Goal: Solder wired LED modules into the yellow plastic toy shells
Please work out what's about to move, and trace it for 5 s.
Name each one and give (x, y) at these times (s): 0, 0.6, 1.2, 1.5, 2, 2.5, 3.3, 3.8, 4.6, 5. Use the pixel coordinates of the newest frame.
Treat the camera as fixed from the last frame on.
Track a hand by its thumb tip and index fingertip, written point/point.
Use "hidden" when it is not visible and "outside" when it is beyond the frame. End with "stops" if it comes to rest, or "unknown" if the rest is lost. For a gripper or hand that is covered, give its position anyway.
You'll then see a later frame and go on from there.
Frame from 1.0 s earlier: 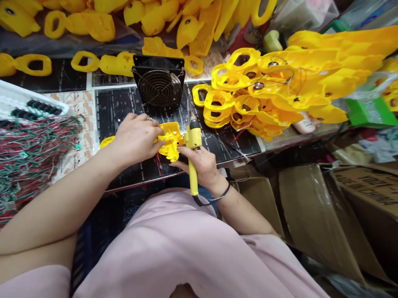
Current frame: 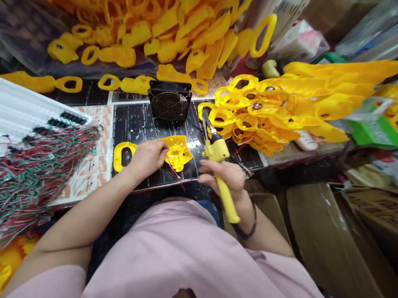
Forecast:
yellow soldering gun: (220, 166) (209, 180) (208, 180) (208, 171) (228, 161) (343, 105) (236, 145) (221, 168) (196, 168) (196, 166)
yellow plastic toy shell: (163, 154) (162, 152) (162, 153) (163, 152) (181, 143) (299, 83) (279, 100) stops
yellow plastic toy shell: (129, 84) (129, 84) (129, 84) (129, 84) (129, 84) (129, 84) (112, 72) (143, 166) (167, 164) (168, 163)
left hand: (165, 150)/(165, 150) (166, 150)/(167, 149) (166, 150)/(168, 150) (165, 148)/(166, 149) (146, 131)/(148, 126) (124, 116)/(126, 118) (100, 79)/(100, 78) (115, 158)/(117, 166) (16, 147)/(35, 134) outside
right hand: (197, 177)/(197, 160) (195, 178)/(202, 178) (198, 176)/(205, 177) (189, 176)/(189, 162) (211, 161)/(206, 159) (292, 109)/(313, 106) (214, 147)/(215, 144) (192, 177)/(200, 165) (176, 179)/(180, 168) (179, 174)/(180, 166)

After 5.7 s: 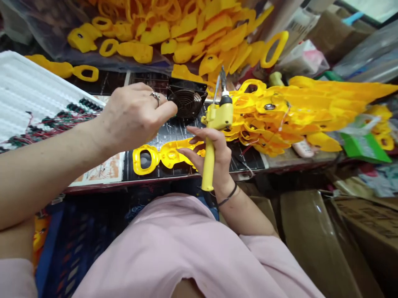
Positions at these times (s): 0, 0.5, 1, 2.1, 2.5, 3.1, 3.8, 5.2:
yellow soldering gun: (215, 130) (205, 130) (204, 125) (166, 126) (162, 126) (156, 126) (150, 117) (147, 115)
wired LED module: (177, 112) hidden hidden (135, 133) (134, 134) (134, 136) (134, 136) (127, 136)
right hand: (178, 150)/(193, 134) (177, 143)/(189, 134) (174, 141)/(188, 129) (145, 138)/(150, 123) (141, 138)/(146, 125) (138, 139)/(140, 126) (126, 125)/(135, 114) (125, 127)/(131, 114)

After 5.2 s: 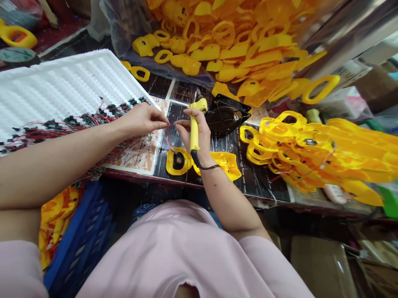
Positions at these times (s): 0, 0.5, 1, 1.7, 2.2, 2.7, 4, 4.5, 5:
yellow soldering gun: (195, 118) (195, 117) (194, 139) (229, 141) (237, 145) (291, 164) (271, 197) (283, 199) (275, 198)
yellow plastic toy shell: (199, 164) (199, 164) (199, 164) (199, 164) (199, 164) (199, 164) (212, 162) stops
wired LED module: (170, 132) (169, 133) (170, 138) (197, 144) (215, 145) (226, 139) (219, 159) stops
left hand: (167, 126)/(168, 126) (167, 128)/(163, 130) (172, 123)/(161, 125) (193, 137)/(194, 137) (226, 146)/(215, 147) (237, 128)/(220, 132) (219, 155)/(215, 159) stops
right hand: (173, 124)/(181, 114) (174, 123)/(180, 112) (180, 148)/(181, 138) (202, 146)/(211, 137) (210, 147)/(221, 137) (261, 161)/(272, 156) (256, 190)/(266, 196) (270, 194)/(283, 200) (259, 189)/(270, 196)

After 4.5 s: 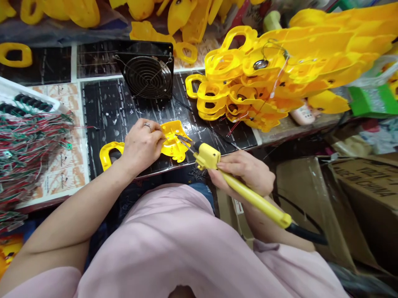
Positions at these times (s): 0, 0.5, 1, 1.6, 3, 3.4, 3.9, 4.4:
yellow soldering gun: (221, 168) (213, 169) (224, 166) (230, 166) (228, 171) (228, 161) (247, 133) outside
yellow plastic toy shell: (163, 144) (163, 144) (162, 144) (162, 143) (164, 144) (163, 144) (182, 116) (324, 26)
wired LED module: (167, 138) (167, 138) (166, 137) (168, 135) (175, 133) (171, 134) hidden hidden
left hand: (162, 136)/(163, 139) (162, 136)/(164, 140) (161, 136)/(164, 140) (162, 135)/(165, 139) (168, 134)/(169, 137) (166, 133)/(167, 136) (122, 113)/(127, 99) (97, 124)/(110, 127)
right hand: (209, 166)/(218, 170) (196, 166)/(206, 170) (211, 163)/(220, 164) (214, 163)/(223, 159) (210, 167)/(221, 173) (202, 170)/(205, 150) (216, 136)/(217, 129) outside

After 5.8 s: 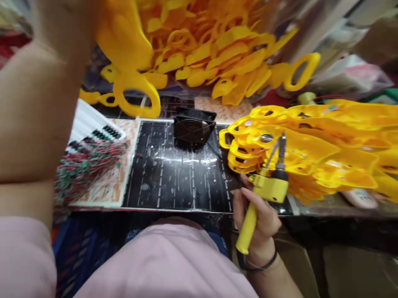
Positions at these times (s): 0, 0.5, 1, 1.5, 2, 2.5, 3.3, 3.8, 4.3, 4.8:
yellow soldering gun: (261, 199) (210, 201) (212, 204) (203, 201) (213, 188) (228, 194) (223, 184) (229, 201) (269, 226) (280, 260)
yellow plastic toy shell: hidden (174, 193) (173, 193) (176, 189) (176, 189) (176, 189) (176, 189) (176, 189) (176, 189) (186, 188)
wired LED module: hidden hidden (81, 149) (133, 153) (183, 175) (185, 180) (195, 183) (185, 175) (182, 177) (194, 184)
right hand: (232, 192)/(237, 189) (190, 207)/(196, 195) (189, 207)/(194, 196) (179, 202)/(178, 200) (186, 185)/(187, 185) (193, 194)/(208, 191) (193, 183)/(204, 177) (199, 197)/(203, 197) (231, 216)/(237, 221) (258, 279)/(273, 232)

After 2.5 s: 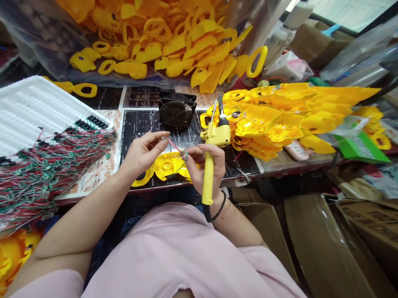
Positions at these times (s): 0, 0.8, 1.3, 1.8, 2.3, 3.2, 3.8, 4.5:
yellow soldering gun: (212, 149) (208, 146) (213, 155) (244, 171) (251, 185) (222, 191) (232, 189) (238, 190)
yellow plastic toy shell: (167, 166) (167, 166) (167, 166) (167, 166) (177, 164) stops
wired LED module: (177, 148) (186, 149) (177, 141) (175, 143) (184, 160) (184, 160) (183, 160) (186, 153)
left hand: (169, 143)/(171, 137) (186, 149)/(185, 150) (183, 131)/(169, 136) (187, 141)/(170, 141) (182, 161)/(182, 162) (181, 159)/(179, 161) (181, 160)/(178, 162) (184, 153)/(183, 155)
right hand: (185, 158)/(197, 149) (184, 150)/(193, 143) (190, 160)/(194, 153) (216, 174)/(221, 173) (239, 203)/(246, 169) (210, 189)/(217, 191) (222, 185)/(228, 177) (226, 187)/(233, 184)

